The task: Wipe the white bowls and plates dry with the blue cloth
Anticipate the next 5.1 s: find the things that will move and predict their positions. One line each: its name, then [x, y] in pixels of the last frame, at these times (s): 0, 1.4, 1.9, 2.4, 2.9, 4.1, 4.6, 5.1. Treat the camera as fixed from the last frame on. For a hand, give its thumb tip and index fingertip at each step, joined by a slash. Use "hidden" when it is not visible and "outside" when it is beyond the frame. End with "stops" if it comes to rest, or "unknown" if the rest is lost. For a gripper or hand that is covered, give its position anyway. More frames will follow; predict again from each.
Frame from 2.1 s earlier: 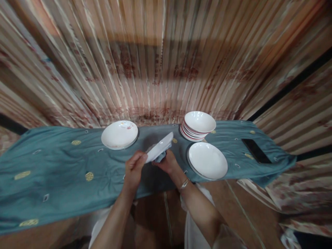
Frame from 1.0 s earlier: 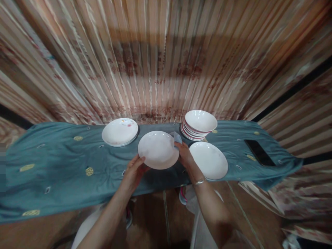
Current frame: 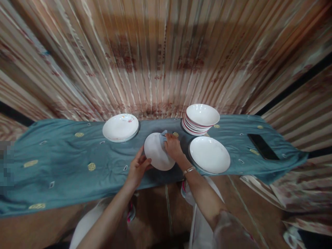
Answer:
blue cloth: [164, 140] [155, 170] [167, 150] [156, 135] [140, 142] [143, 152] [158, 162] [163, 140]
left hand: [153, 158]/[144, 145] [145, 152]/[140, 144] [144, 152]/[140, 143] [145, 153]/[141, 144] [146, 153]/[143, 144] [143, 155]/[143, 145] [145, 152]/[139, 143] [147, 153]/[141, 142]
right hand: [166, 141]/[163, 137] [156, 170]/[155, 171] [167, 153]/[165, 155] [157, 136]/[155, 133] [143, 146]/[138, 141] [143, 152]/[140, 150] [158, 164]/[156, 164] [165, 142]/[162, 141]

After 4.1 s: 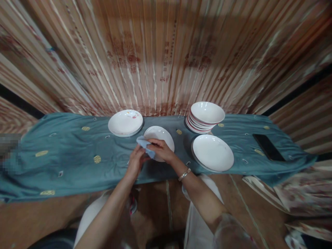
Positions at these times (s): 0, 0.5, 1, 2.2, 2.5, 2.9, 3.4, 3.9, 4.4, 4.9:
plain white plate: [159, 142] [159, 143] [158, 143] [158, 144] [158, 143] [159, 144] [159, 142] [156, 138] [187, 143] [212, 151]
blue cloth: [146, 147] [160, 158] [166, 136] [164, 151] [168, 137] [156, 131] [152, 153] [184, 155] [214, 166] [240, 176]
left hand: [147, 149]/[147, 141] [149, 147]/[143, 138] [151, 147]/[144, 137] [149, 146]/[143, 138] [150, 147]/[144, 137] [150, 147]/[145, 138] [148, 147]/[143, 138] [143, 141]/[141, 135] [170, 144]/[168, 138] [194, 151]/[194, 143]
right hand: [146, 147]/[143, 145] [161, 159]/[158, 160] [168, 139]/[165, 138] [168, 152]/[165, 153] [169, 142]/[165, 140] [154, 138]/[151, 130] [152, 156]/[148, 154] [187, 148]/[183, 151] [210, 147]/[204, 141] [233, 159]/[227, 150]

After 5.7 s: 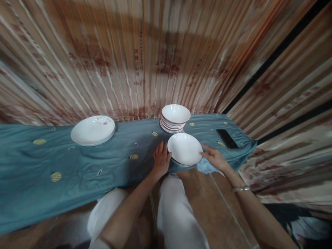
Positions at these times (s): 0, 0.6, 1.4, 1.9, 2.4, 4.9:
blue cloth: [206, 167] [207, 166] [124, 157] [119, 145] [129, 153] [123, 170]
white plate with flower print: [93, 129] [93, 129] [93, 129] [94, 132] [101, 136] [131, 153]
left hand: [169, 152]/[167, 144] [171, 154]/[166, 145] [97, 148]/[97, 142] [88, 150]/[90, 146] [78, 153]/[87, 149] [111, 152]/[116, 146]
right hand: [200, 153]/[197, 146] [200, 152]/[200, 146] [119, 144]/[121, 151] [112, 135]/[114, 138] [125, 139]/[126, 147] [124, 173]/[123, 179]

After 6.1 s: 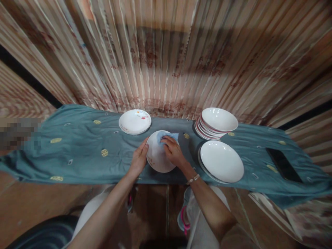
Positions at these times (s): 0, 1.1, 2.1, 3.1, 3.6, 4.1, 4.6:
blue cloth: [167, 138] [170, 143] [158, 156] [171, 141] [159, 141] [159, 136] [171, 131]
right hand: [164, 145]/[160, 143] [170, 149]/[168, 152] [161, 164]/[160, 169] [171, 147]/[167, 148] [160, 151]/[154, 149] [154, 152]/[151, 138] [167, 144]/[164, 131]

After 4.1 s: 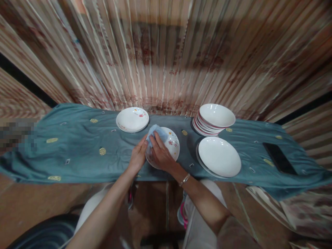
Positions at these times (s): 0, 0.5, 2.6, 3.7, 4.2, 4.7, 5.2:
blue cloth: [157, 133] [169, 128] [151, 140] [171, 139] [157, 132] [147, 143] [152, 166]
right hand: [152, 150]/[149, 135] [165, 141]/[161, 129] [155, 144]/[148, 136] [175, 137]/[175, 137] [161, 133]/[157, 128] [150, 148]/[143, 139] [153, 168]/[147, 168]

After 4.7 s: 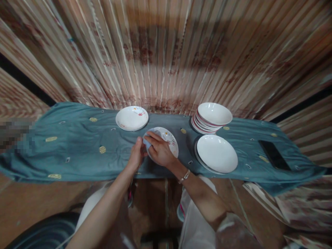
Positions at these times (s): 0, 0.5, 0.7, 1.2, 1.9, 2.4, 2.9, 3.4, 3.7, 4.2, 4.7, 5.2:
blue cloth: [147, 141] [152, 163] [158, 166] [174, 148] [166, 134] [153, 144] [166, 163] [171, 142] [167, 140] [156, 149] [172, 147] [171, 134]
left hand: [141, 136]/[150, 138] [146, 138]/[150, 135] [150, 140]/[150, 134] stops
right hand: [150, 146]/[143, 137] [153, 165]/[147, 165] [161, 167]/[154, 168] [173, 156]/[170, 155] [163, 142]/[158, 134] [156, 152]/[147, 149] [166, 163]/[163, 164] [171, 146]/[167, 146] [165, 144]/[159, 140] [160, 155]/[153, 154] [171, 155]/[168, 155] [170, 143]/[163, 136]

